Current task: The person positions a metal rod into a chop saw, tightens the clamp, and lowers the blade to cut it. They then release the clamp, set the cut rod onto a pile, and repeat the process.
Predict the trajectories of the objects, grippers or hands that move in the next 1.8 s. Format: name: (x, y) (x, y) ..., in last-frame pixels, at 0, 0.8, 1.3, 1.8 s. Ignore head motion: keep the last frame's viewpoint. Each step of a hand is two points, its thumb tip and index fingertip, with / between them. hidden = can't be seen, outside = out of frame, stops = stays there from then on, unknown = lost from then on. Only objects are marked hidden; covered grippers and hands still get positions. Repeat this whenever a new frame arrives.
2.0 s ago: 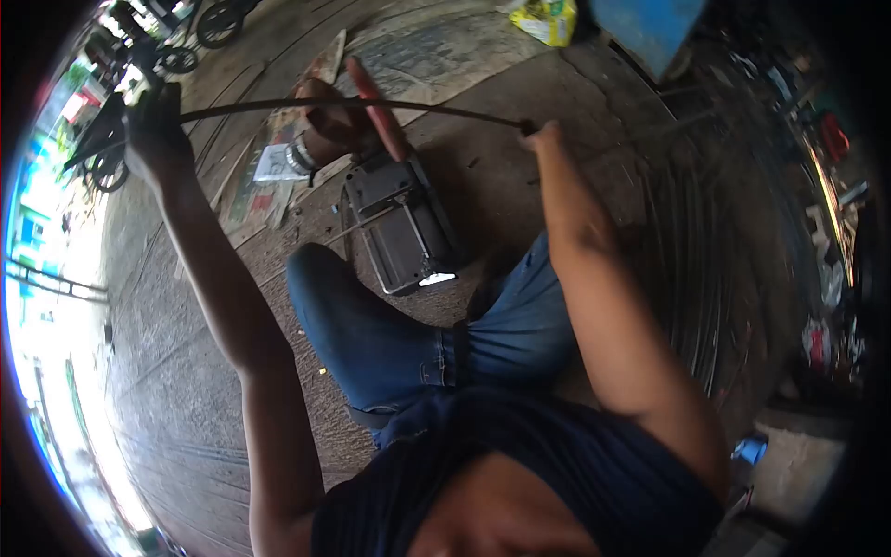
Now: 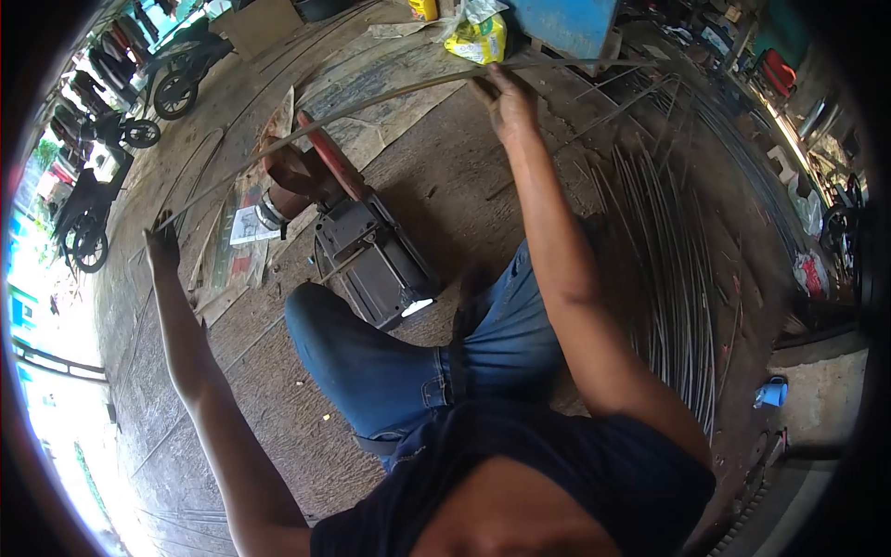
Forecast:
long metal rod: (341, 113) (571, 80) (659, 281) (708, 287)
left hand: (157, 222)/(163, 208) (303, 14)/(317, 2) (599, 103)/(597, 104) (689, 119)/(680, 123)
right hand: (494, 64)/(488, 63) (705, 188)/(696, 175) (677, 404)/(678, 396) (707, 400)/(704, 392)

